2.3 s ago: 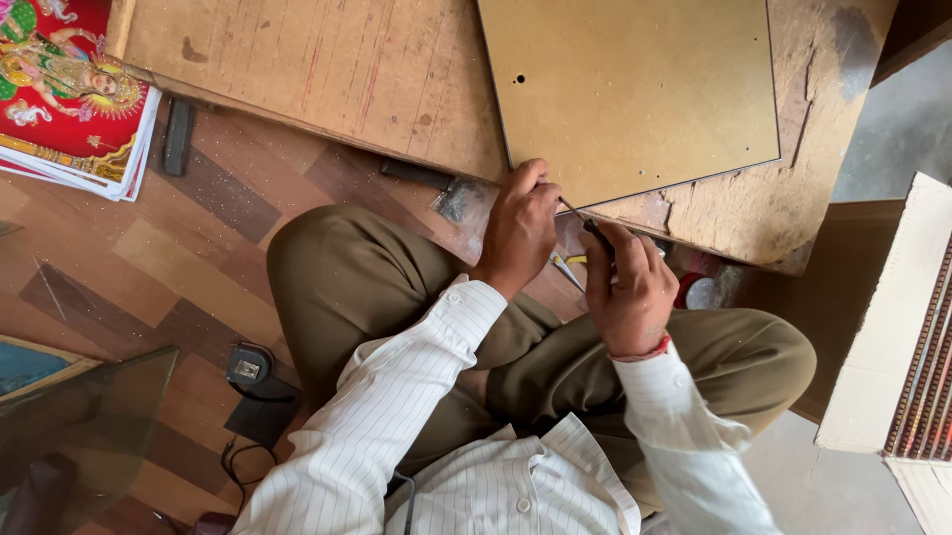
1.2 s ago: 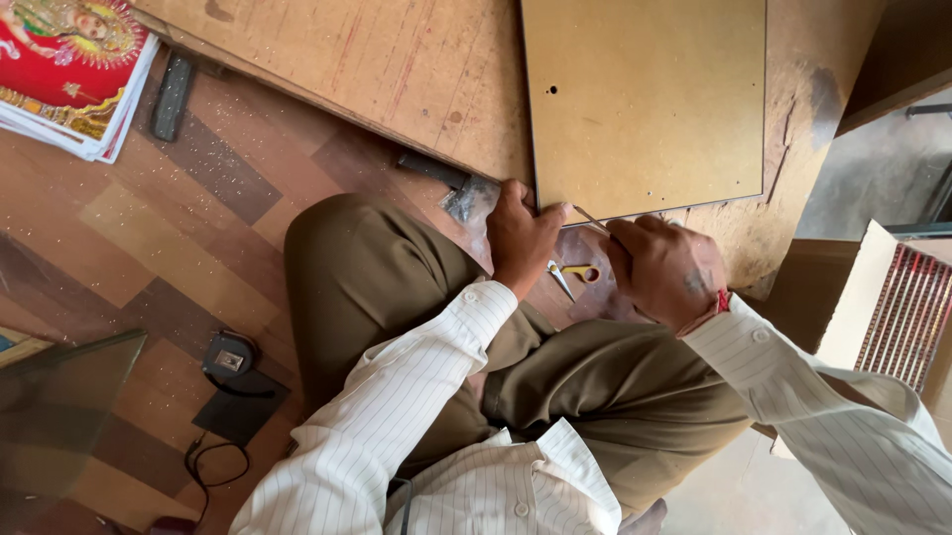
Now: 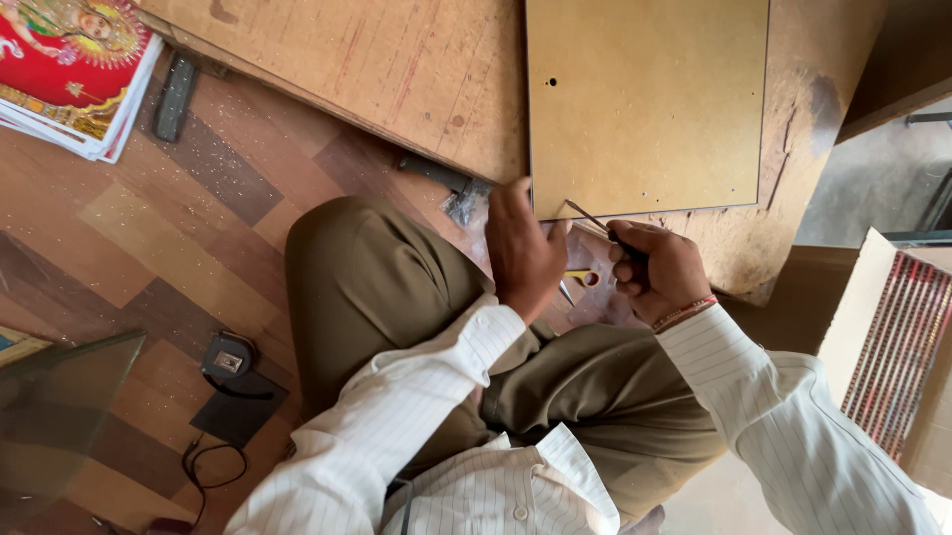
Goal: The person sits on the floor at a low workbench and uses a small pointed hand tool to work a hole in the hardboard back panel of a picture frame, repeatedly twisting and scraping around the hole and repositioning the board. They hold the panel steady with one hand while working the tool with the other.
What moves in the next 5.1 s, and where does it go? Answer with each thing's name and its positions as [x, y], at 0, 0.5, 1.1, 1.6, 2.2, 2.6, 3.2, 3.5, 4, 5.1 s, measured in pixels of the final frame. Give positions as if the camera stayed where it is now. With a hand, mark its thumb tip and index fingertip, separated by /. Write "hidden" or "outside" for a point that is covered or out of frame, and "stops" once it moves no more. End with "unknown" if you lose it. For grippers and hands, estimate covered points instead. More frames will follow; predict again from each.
tan hardboard back panel: [647, 98] [647, 96] [645, 88] stops
small pointed tool with black handle: [610, 235] [590, 217] [604, 220] [616, 218] [615, 212] [588, 212] [610, 205] [608, 209] [591, 201] [618, 211]
left hand: [561, 218]/[530, 185] [566, 216]/[574, 210] [569, 203]/[572, 207] stops
right hand: [628, 227]/[613, 231] [594, 272]/[594, 236] [590, 221]/[594, 199] [610, 197]/[604, 201] [613, 207]/[604, 208] [604, 255]/[600, 233] [607, 205]/[599, 204] [603, 210]/[597, 202] [600, 209]/[603, 208] [607, 194]/[606, 206]

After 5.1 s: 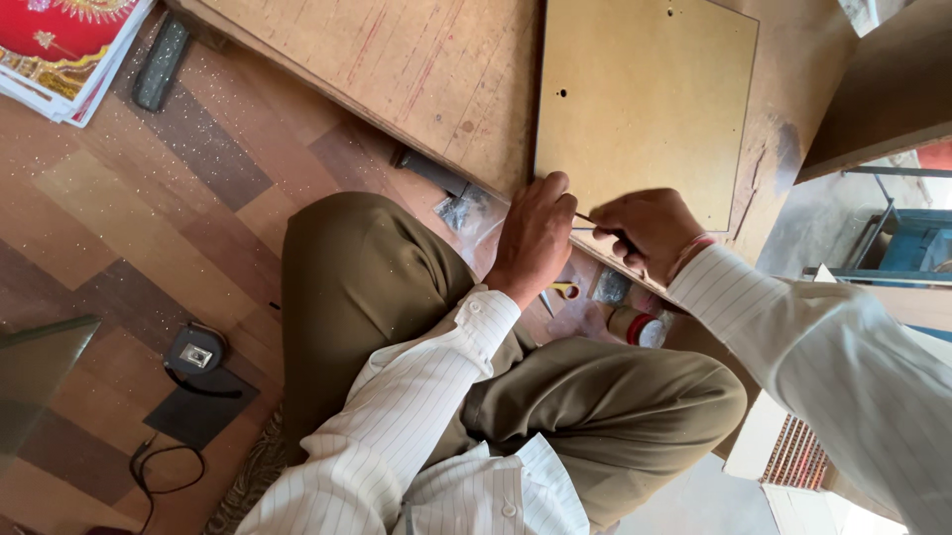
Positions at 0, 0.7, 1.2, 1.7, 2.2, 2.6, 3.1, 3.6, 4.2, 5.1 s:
tan hardboard back panel: [644, 110] [643, 110] [646, 113] [644, 110] [646, 112] [643, 143] stops
small pointed tool with black handle: [607, 229] [591, 220] [589, 219] [587, 217] [620, 228] [621, 281] [614, 274] stops
left hand: [562, 215]/[564, 220] [561, 217]/[565, 219] [554, 216]/[568, 194] [549, 214]/[567, 199] [534, 170]/[519, 145] [565, 235]/[544, 243] [579, 242]/[572, 253] [580, 242]/[569, 257] [580, 251]/[574, 251] [578, 255]/[571, 254]
right hand: [598, 212]/[596, 223] [592, 218]/[594, 214] [594, 221]/[588, 216] [594, 220]/[587, 212] [609, 235]/[616, 215] [620, 294]/[622, 274] [621, 285]/[612, 273] [622, 281]/[613, 276] [626, 280]/[614, 270] [617, 270]/[613, 274]

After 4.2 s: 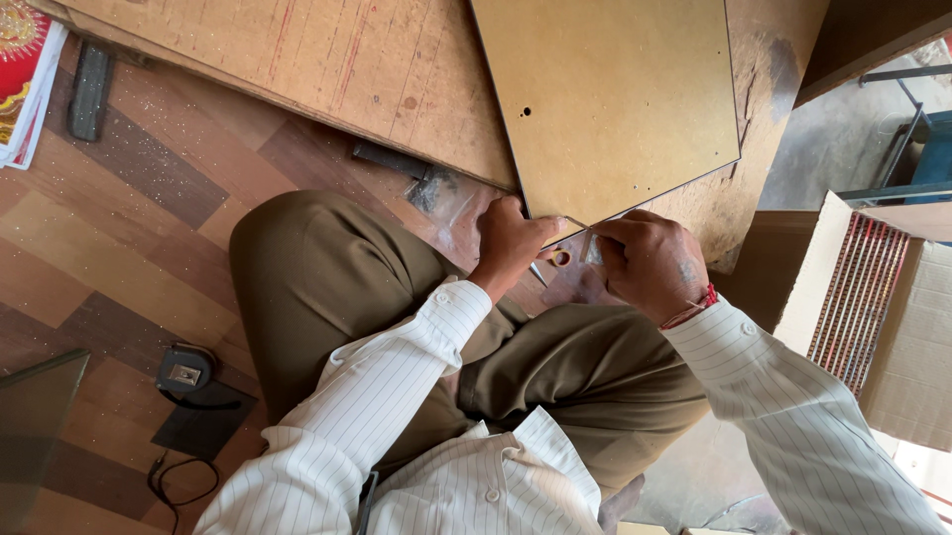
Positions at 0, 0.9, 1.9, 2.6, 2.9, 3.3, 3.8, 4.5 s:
tan hardboard back panel: [613, 95] [612, 93] [611, 79] [611, 80] [610, 82] [609, 86] [646, 89] [672, 117]
small pointed tool with black handle: [592, 230] [595, 234] [591, 224] [585, 220] [592, 222] [610, 215] [592, 234] [632, 239]
left hand: [560, 216]/[555, 217] [559, 220]/[553, 220] [561, 217]/[552, 220] [561, 218]/[553, 225] [561, 218]/[553, 220] [558, 211]/[550, 211] outside [531, 88]/[526, 49]
right hand: [608, 240]/[595, 231] [603, 230]/[599, 234] [602, 222]/[598, 227] [601, 229]/[606, 226] [601, 219]/[599, 224] [611, 217]/[606, 220] [561, 221]/[575, 220] [600, 232]/[614, 216]

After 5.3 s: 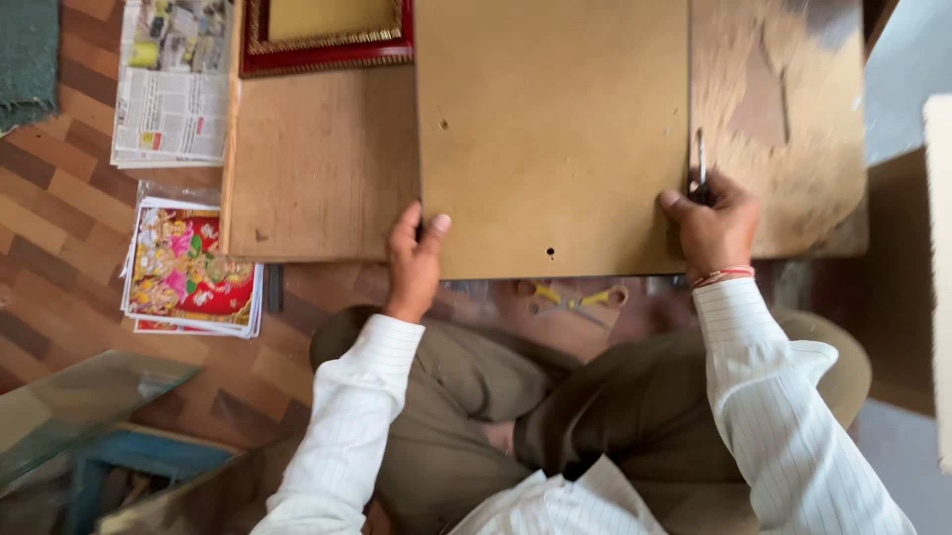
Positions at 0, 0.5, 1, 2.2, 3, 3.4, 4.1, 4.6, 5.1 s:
tan hardboard back panel: [553, 122] [557, 102] [543, 105] stops
small pointed tool with black handle: [701, 178] [699, 133] [546, 294] [522, 273] [571, 297] [561, 302] [617, 214] [573, 207] [573, 206]
left hand: [446, 214]/[440, 202] [482, 184]/[452, 168] [415, 213]/[407, 205] [424, 207]/[419, 200] [522, 310]/[526, 300] [516, 295]/[529, 298] [539, 208]/[543, 195] [542, 206]/[544, 199] [547, 208]/[547, 200]
right hand: [665, 193]/[680, 172] [671, 150]/[687, 139] [551, 290]/[551, 285] [502, 268]/[500, 257] [536, 306]/[543, 303] [539, 308]/[535, 293] [602, 225]/[604, 215] [584, 213]/[572, 206] [583, 212]/[573, 205]

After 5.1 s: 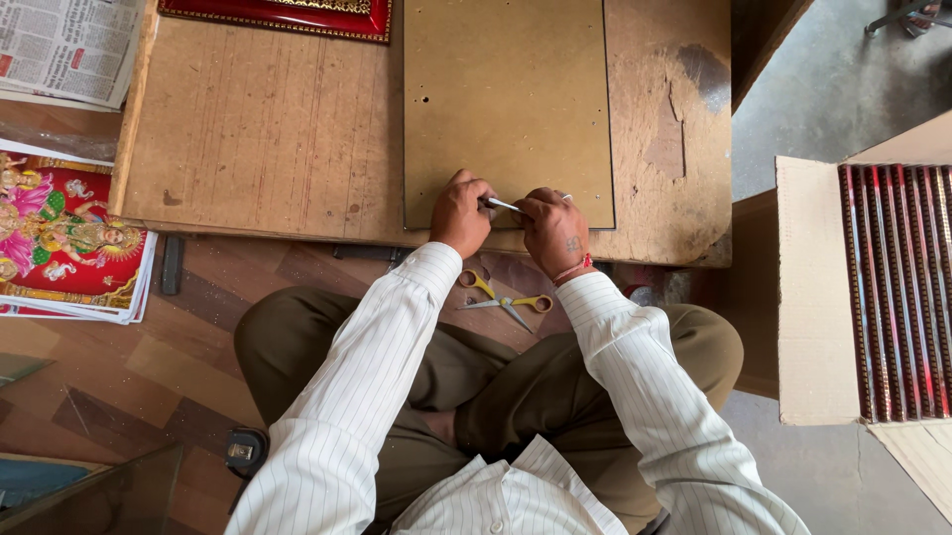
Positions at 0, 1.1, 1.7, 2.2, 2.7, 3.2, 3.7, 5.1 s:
small pointed tool with black handle: [516, 208] [569, 262] [582, 235] [595, 188] [566, 201] [566, 200] [576, 202] [619, 231]
left hand: [490, 209]/[491, 201] [505, 210]/[493, 205] [494, 212]/[485, 205] [506, 199]/[500, 194] [495, 211]/[487, 201] [486, 210]/[478, 203] [485, 205]/[480, 197] [474, 177]/[474, 169]
right hand: [524, 215]/[516, 207] [555, 267]/[559, 241] [560, 237]/[564, 228] [593, 190]/[611, 166] [560, 203]/[573, 185] [558, 200]/[573, 183] [561, 208]/[600, 164] [595, 248]/[655, 197]

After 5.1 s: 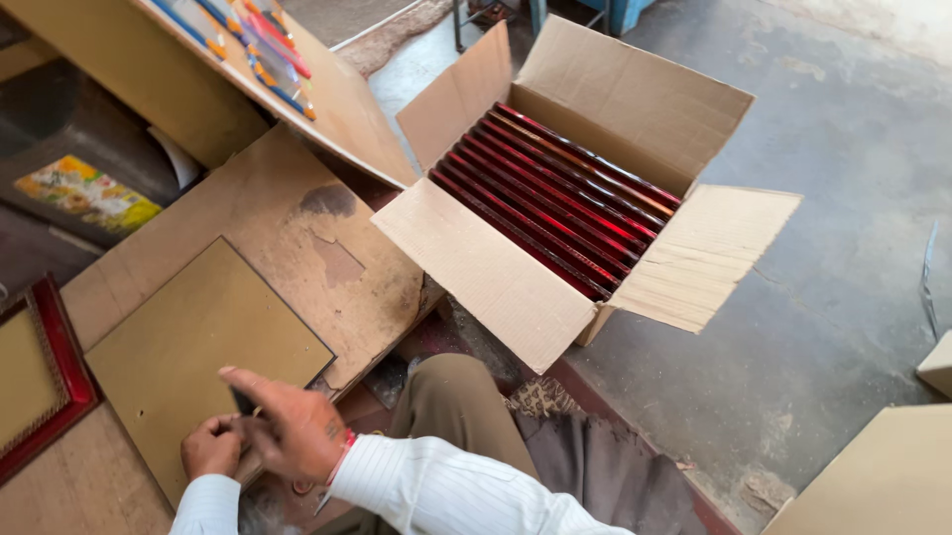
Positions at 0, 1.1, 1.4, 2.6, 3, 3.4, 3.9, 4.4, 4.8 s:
small pointed tool with black handle: [242, 404] [219, 389] [215, 401] [224, 399] [228, 398] [227, 399] [220, 403] stops
left hand: [245, 411]/[245, 404] [262, 401]/[259, 397] [262, 403]/[264, 400] [271, 402]/[270, 395] [273, 401]/[271, 394] [276, 398]/[275, 390] stops
right hand: [249, 426]/[230, 368] [228, 397]/[198, 375] [223, 406]/[190, 388] [225, 407]/[201, 389] [227, 404]/[205, 390] [232, 403]/[202, 389] [222, 406]/[195, 394] stops

